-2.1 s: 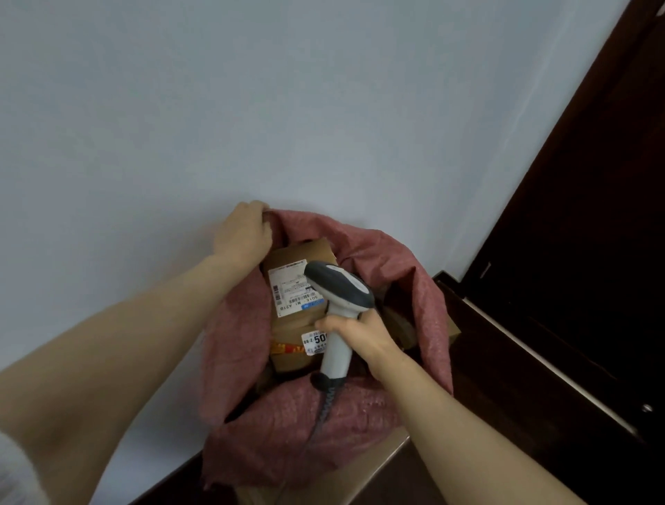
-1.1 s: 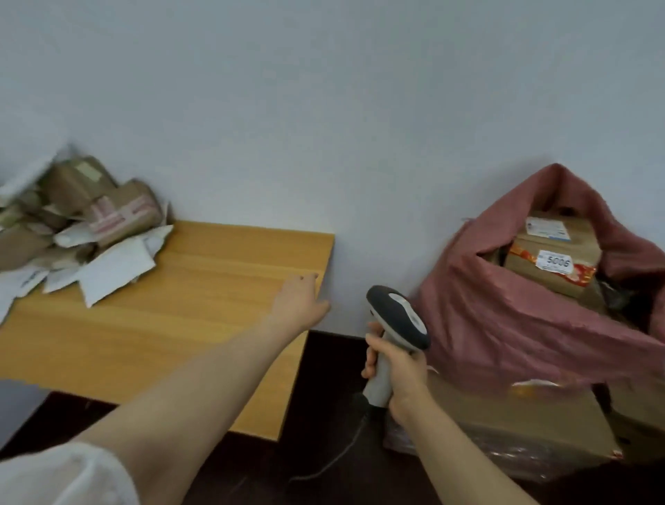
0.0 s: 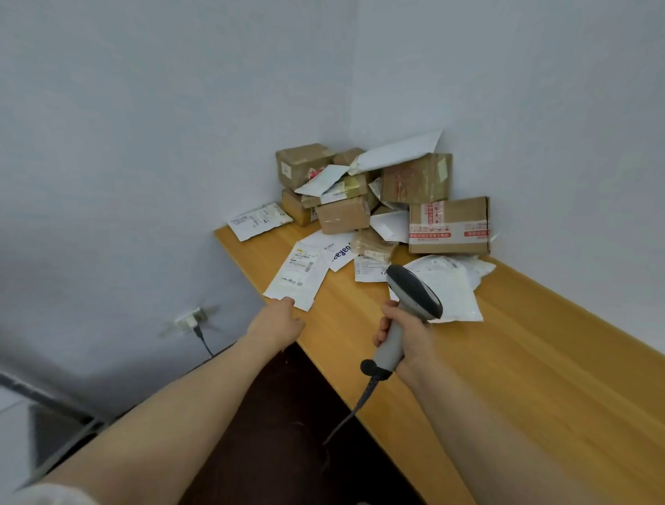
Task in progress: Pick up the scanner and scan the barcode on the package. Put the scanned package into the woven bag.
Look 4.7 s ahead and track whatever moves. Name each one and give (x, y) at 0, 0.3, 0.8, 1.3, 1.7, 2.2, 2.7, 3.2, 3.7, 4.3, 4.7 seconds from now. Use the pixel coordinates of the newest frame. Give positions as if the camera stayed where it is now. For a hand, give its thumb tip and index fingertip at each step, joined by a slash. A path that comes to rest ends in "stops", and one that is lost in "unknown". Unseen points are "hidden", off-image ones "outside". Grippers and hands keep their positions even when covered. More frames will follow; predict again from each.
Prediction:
gray handheld barcode scanner: (403, 318) (377, 276) (344, 265) (330, 257) (319, 250) (316, 248) (480, 386) hidden hidden hidden hidden
white mailer with yellow logo: (299, 275) (301, 278) (315, 296) (321, 266) (322, 250) (322, 247) (437, 318) outside outside hidden hidden
left hand: (298, 317)/(289, 302) (290, 288)/(278, 287) (303, 278)/(284, 262) (298, 245)/(299, 239) (298, 229)/(297, 227) (294, 223)/(296, 223) (402, 293)/(414, 288) outside unknown
right hand: (376, 313)/(379, 311) (356, 276)/(359, 273) (328, 262)/(329, 260) (311, 254)/(314, 254) (299, 247)/(303, 250) (296, 244)/(299, 248) (446, 355)/(465, 359) unknown

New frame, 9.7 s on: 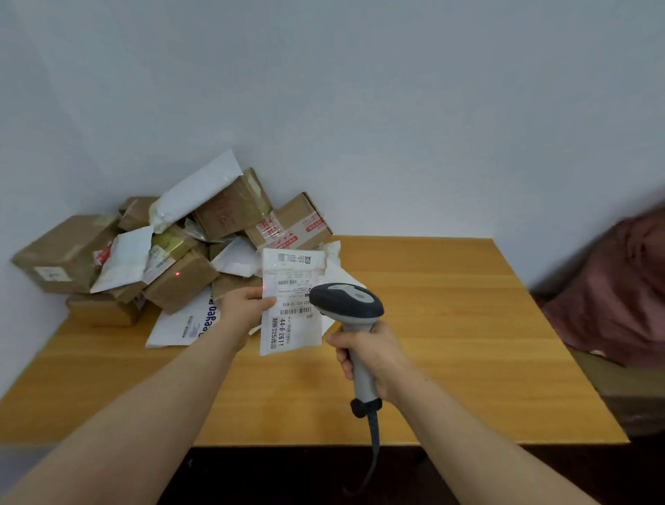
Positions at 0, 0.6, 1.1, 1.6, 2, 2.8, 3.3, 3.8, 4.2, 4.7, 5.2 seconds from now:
gray handheld barcode scanner: (355, 336) (613, 360) outside outside outside outside outside (499, 301) (429, 279) (394, 292) (378, 270)
white mailer with bold black numbers: (292, 301) (525, 327) outside outside outside outside hidden hidden hidden hidden hidden
white mailer with red logo: (344, 277) (344, 277) (344, 277) (344, 277) (344, 277) (344, 277) (344, 277) (344, 277) (344, 277) (320, 286) (305, 248)
left hand: (271, 304)/(271, 296) (492, 313)/(494, 312) outside outside outside outside (602, 321)/(568, 308) (434, 366)/(404, 355) (358, 327)/(326, 314) (325, 304)/(305, 279) (293, 260)/(292, 257)
right hand: (326, 342)/(339, 346) (580, 345)/(588, 344) outside outside outside outside (647, 324)/(659, 325) (480, 307)/(487, 306) (408, 280)/(415, 279) (374, 292)/(373, 291) (351, 267)/(353, 272)

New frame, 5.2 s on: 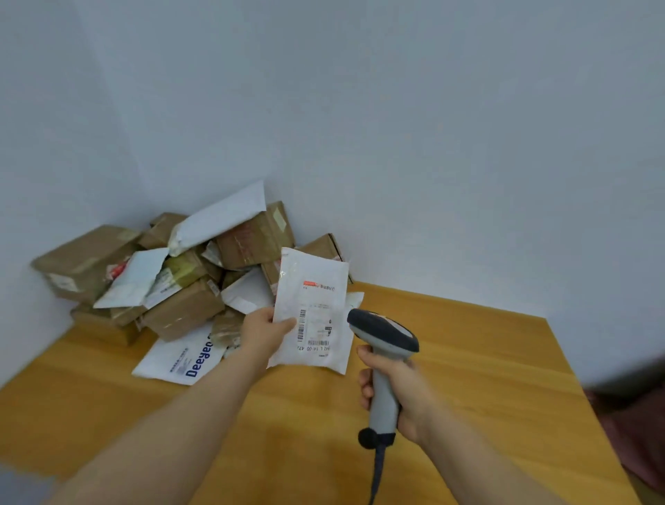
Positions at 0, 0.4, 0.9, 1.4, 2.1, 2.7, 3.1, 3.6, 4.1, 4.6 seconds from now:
gray handheld barcode scanner: (384, 367) (394, 383) (391, 402) (388, 406) (460, 412) outside outside outside outside outside
white mailer with red logo: (310, 308) (305, 305) (287, 298) (282, 295) (350, 318) outside outside outside outside outside
left hand: (292, 322)/(291, 317) (278, 321)/(277, 312) (256, 313)/(259, 304) (252, 310)/(257, 300) (319, 314)/(322, 302) outside outside outside outside outside
right hand: (351, 356)/(354, 359) (361, 394)/(368, 383) (360, 419)/(374, 416) (353, 418)/(368, 420) (423, 415)/(426, 404) outside outside outside outside outside

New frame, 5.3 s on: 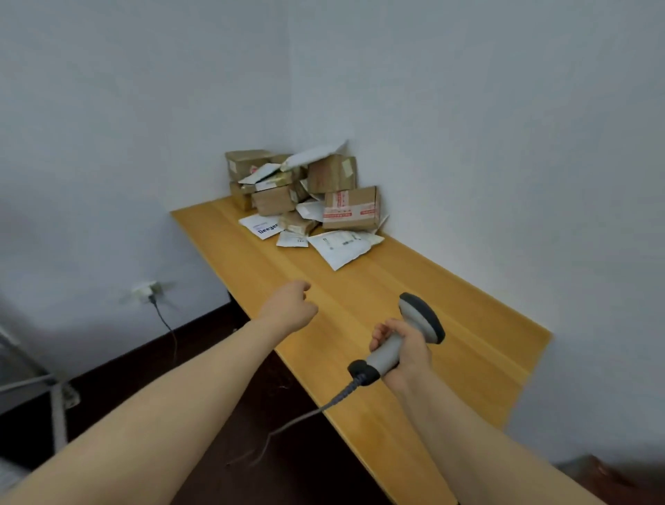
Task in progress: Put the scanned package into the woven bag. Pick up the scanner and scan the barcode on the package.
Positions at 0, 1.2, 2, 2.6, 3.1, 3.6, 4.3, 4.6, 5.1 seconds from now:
gray handheld barcode scanner: (403, 338) (356, 262) (350, 276) (339, 267) (340, 235) (344, 226) (398, 280) (473, 366) outside
white padded mailer with black logo: (343, 247) (341, 245) (333, 267) (337, 249) (341, 201) (341, 194) (378, 225) (429, 282) outside
left hand: (313, 303)/(307, 280) (328, 263)/(336, 258) (323, 259)/(336, 246) (319, 244)/(323, 241) (322, 206)/(324, 199) (324, 197)/(326, 193) (356, 221)/(363, 222) (407, 265)/(421, 271) outside
right hand: (378, 325)/(381, 326) (347, 257)/(348, 256) (342, 271)/(344, 270) (331, 254)/(331, 264) (327, 229)/(329, 229) (330, 218)/(333, 219) (390, 266)/(391, 269) (451, 330)/(471, 353) outside

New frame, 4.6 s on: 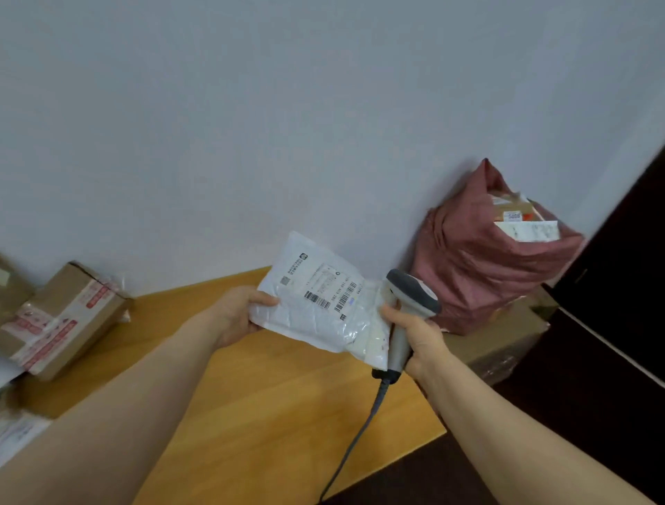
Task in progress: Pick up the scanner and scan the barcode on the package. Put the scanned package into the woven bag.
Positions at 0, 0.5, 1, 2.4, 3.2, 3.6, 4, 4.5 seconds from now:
gray handheld barcode scanner: (405, 320) (644, 315) (655, 231) (544, 216) (376, 361) (207, 426) (91, 390) outside
white padded mailer with black logo: (322, 299) (593, 251) (601, 197) (523, 182) hidden hidden hidden hidden
left hand: (277, 305)/(282, 296) (568, 282)/(554, 273) (567, 219)/(566, 213) (483, 193)/(458, 197) (276, 436)/(254, 441) outside outside outside
right hand: (374, 315)/(386, 313) (603, 298)/(617, 307) (632, 215)/(623, 222) (527, 218)/(528, 216) (351, 376)/(349, 379) (166, 452)/(170, 450) (44, 410)/(54, 406) outside

